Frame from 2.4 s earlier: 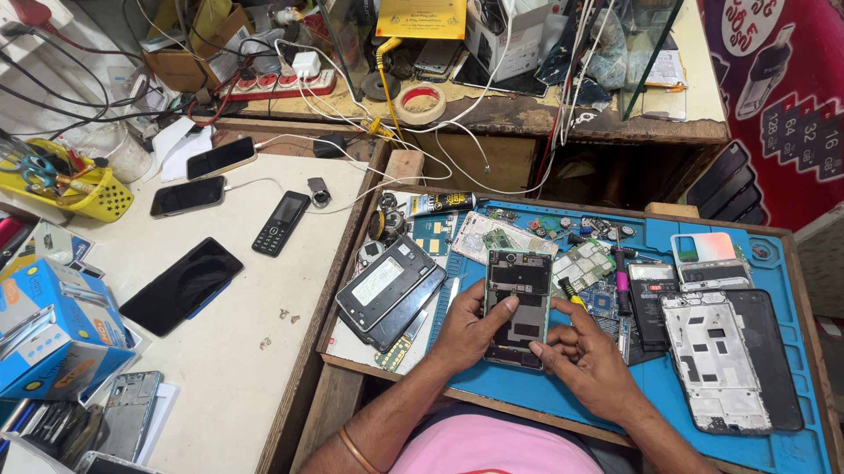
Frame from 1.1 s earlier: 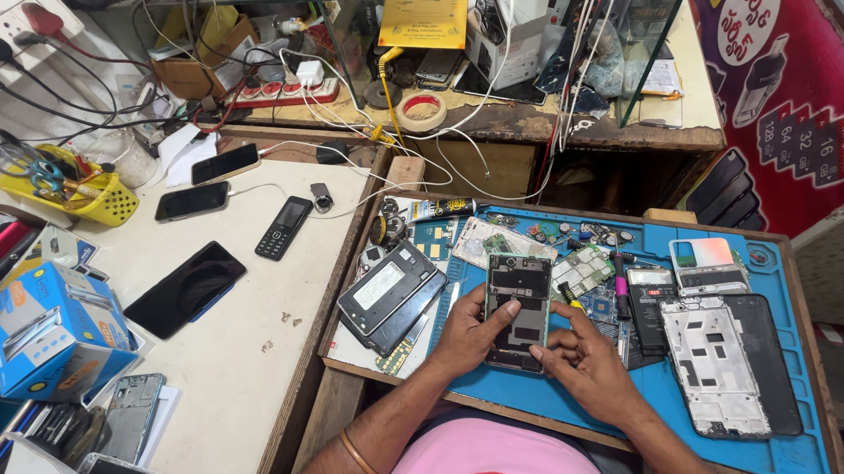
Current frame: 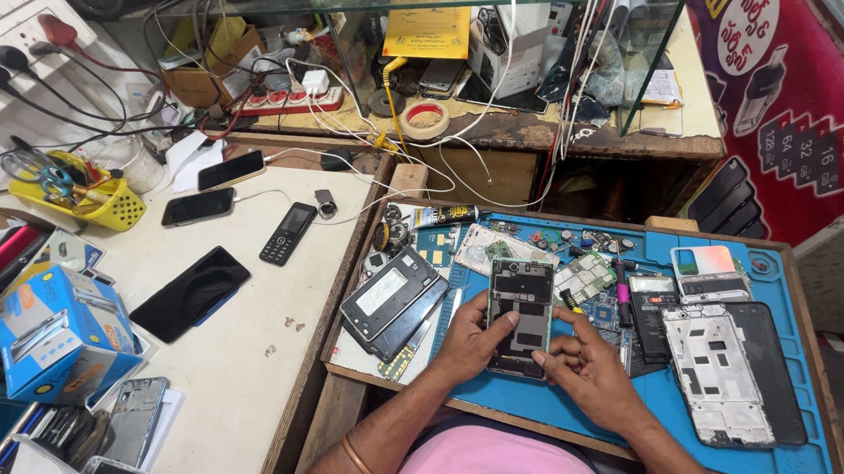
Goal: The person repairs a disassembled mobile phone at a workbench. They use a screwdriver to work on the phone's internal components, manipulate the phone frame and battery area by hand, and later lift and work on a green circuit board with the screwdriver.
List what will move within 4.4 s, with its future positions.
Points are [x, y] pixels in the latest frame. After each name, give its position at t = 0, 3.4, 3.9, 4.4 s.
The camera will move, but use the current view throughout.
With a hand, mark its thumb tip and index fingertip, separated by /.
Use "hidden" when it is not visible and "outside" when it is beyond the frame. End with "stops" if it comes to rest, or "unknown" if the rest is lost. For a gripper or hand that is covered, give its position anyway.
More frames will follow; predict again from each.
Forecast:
opened dark phone frame: [518, 319] [529, 340] [506, 307] [519, 321]
left hand: [514, 316]/[523, 305] [524, 336]/[520, 288] [500, 305]/[487, 269] [513, 319]/[504, 278]
right hand: [539, 359]/[546, 312] outside/[684, 468] [534, 357]/[552, 314] [531, 361]/[537, 314]

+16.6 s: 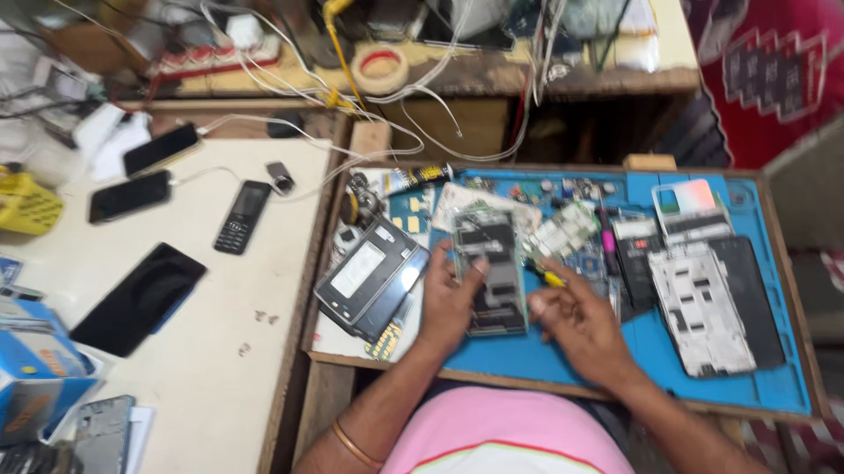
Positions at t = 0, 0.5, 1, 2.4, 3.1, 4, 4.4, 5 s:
opened dark phone frame: [489, 279] [481, 261] [501, 300] [508, 306] stops
yellow and black screwdriver: [551, 278] [559, 285] [647, 247] [537, 302] [526, 292] [597, 315] [591, 313] [587, 315]
green circuit board with metal shields: [564, 233] [564, 233] [564, 233] [553, 175] [448, 189] [488, 256] [509, 274] [517, 281]
left hand: [484, 265]/[469, 241] [476, 268]/[451, 233] [499, 291]/[472, 236] [556, 195]/[537, 149] [410, 172]/[458, 148] [484, 249]/[474, 212] [495, 267]/[492, 227] [501, 274]/[499, 235]
right hand: [543, 305]/[546, 261] [556, 299]/[569, 279] [631, 260]/[629, 251] [536, 318]/[529, 300] [525, 308]/[515, 304] [560, 300]/[557, 278] [551, 301]/[553, 277] [544, 304]/[542, 281]

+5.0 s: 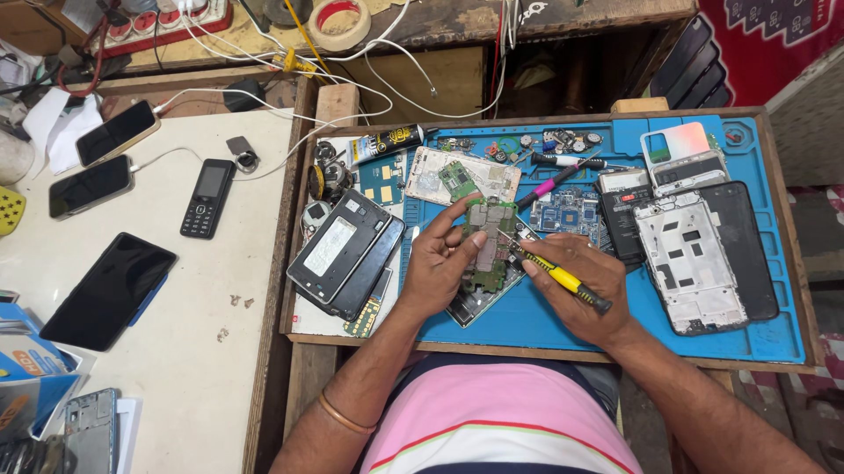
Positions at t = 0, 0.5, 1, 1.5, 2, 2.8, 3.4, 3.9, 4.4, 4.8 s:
yellow and black screwdriver: [563, 278] [569, 267] [584, 250] [557, 272] [556, 279] [566, 267] [546, 283] [532, 287] [556, 257] [568, 260]
green circuit board with metal shields: [489, 245] [494, 242] [493, 239] [486, 234] [486, 236] [491, 239] [492, 239] [483, 220] [481, 220] [470, 213]
left hand: [482, 238]/[480, 196] [488, 245]/[488, 201] [487, 237]/[486, 195] [481, 238]/[468, 185] [478, 239]/[467, 184] [476, 240]/[476, 191] [477, 241]/[477, 193] [468, 224]/[465, 177] [465, 221]/[462, 174] [454, 213]/[446, 169]
right hand: [527, 267]/[525, 242] [532, 259]/[530, 239] [546, 241]/[543, 227] [529, 260]/[528, 242] [526, 266]/[524, 246] [529, 259]/[526, 243] [515, 273]/[511, 254] [508, 279]/[498, 257] [518, 259]/[512, 241] [532, 251]/[520, 234]

